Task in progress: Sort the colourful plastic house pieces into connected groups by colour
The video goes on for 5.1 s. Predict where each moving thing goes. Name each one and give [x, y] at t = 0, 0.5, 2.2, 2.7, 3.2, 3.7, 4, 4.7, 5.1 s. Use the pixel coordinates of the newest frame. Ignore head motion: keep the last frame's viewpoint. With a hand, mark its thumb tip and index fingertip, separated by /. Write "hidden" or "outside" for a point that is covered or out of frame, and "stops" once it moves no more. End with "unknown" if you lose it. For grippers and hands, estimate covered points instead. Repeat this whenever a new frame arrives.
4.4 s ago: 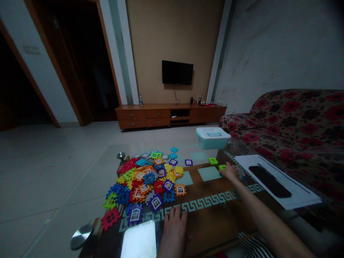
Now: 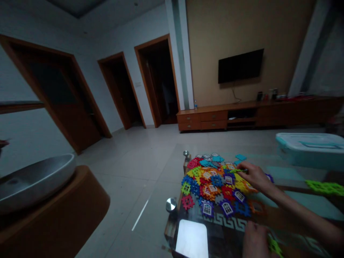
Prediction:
lime green plastic window piece: [275, 247] [275, 247] [272, 249] [273, 250] [273, 250] [273, 250] [272, 253] [260, 237] [250, 228]
lime green plastic window piece: [242, 171] hidden [288, 225] [284, 226] [289, 241] [290, 241] [286, 252] [268, 239] [260, 231]
lime green plastic window piece: [186, 188] [186, 182] [241, 233] [244, 232] [237, 228] [242, 232] [241, 231] [258, 238] [250, 229]
right hand: [239, 172]/[238, 173] [291, 253]/[276, 241] outside/[258, 236] [286, 234]/[273, 212] [298, 255]/[271, 219] [297, 257]/[268, 219] outside/[260, 237] [269, 257]/[253, 227] [256, 243]/[249, 222]

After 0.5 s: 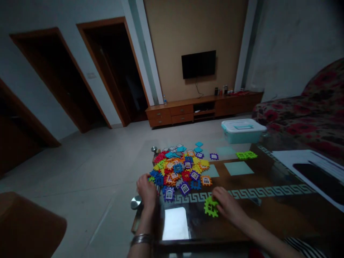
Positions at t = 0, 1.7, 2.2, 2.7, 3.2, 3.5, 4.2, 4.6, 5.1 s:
lime green plastic window piece: [211, 206] [213, 211] [214, 211] [214, 211] [214, 211] [213, 214] [207, 206] [202, 201] [237, 177]
lime green plastic window piece: hidden [223, 190] [221, 191] [224, 201] [222, 201] [219, 209] [210, 205] [206, 201] [239, 176]
lime green plastic window piece: [151, 179] [195, 208] [198, 206] [193, 205] [196, 207] [196, 206] [206, 206] [201, 202] [237, 178]
left hand: [150, 183]/[152, 178] [196, 204]/[196, 202] [200, 213]/[195, 196] [192, 217]/[195, 196] [194, 216]/[196, 194] [194, 218]/[195, 193] [208, 221]/[201, 188] [200, 206]/[191, 187] [208, 207]/[202, 194]
right hand: [224, 208]/[215, 205] [218, 224]/[205, 205] [223, 197]/[216, 184] [229, 208]/[215, 189] [227, 210]/[211, 190] [223, 221]/[205, 206] [211, 217]/[202, 200] [204, 211]/[201, 197] [240, 185]/[236, 173]

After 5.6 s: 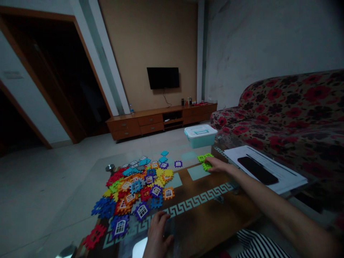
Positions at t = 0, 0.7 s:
left hand: [166, 241]/[170, 218] [170, 253]/[175, 224]

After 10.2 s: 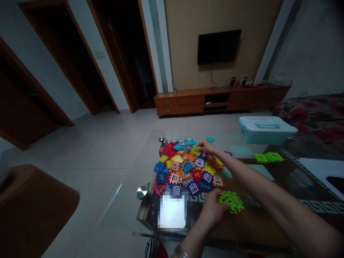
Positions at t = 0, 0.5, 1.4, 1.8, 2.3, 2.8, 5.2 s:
small bunch of lime green house pieces: [231, 201] [223, 188] [233, 194] [233, 194] [233, 194] [233, 194] [230, 199]
lime green plastic window piece: [196, 150] [250, 176] [263, 186] [264, 186] [265, 184] [268, 152] hidden
left hand: [229, 210]/[225, 202] [213, 196]/[220, 191] [221, 212]/[226, 198] [219, 210]/[225, 196] [218, 207]/[224, 196] [221, 209]/[225, 198] [223, 202]/[225, 187]
right hand: [198, 150]/[199, 150] [248, 179]/[244, 171] [258, 194]/[250, 183] [263, 190]/[250, 180] [259, 196]/[248, 180] [267, 161]/[256, 150] [252, 163]/[251, 160]

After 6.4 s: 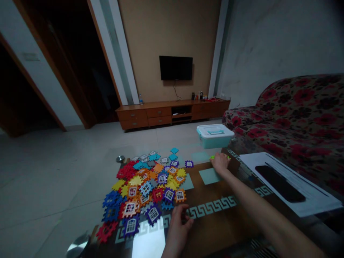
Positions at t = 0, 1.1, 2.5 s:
yellow plastic house piece: [135, 181] [125, 190] [201, 186]
yellow plastic house piece: [119, 184] [119, 184] [123, 200]
left hand: [189, 223]/[188, 209] [161, 249]/[166, 224] [124, 205]/[124, 197]
right hand: [211, 156]/[215, 152] [127, 189]/[122, 184] [202, 186]/[197, 179]

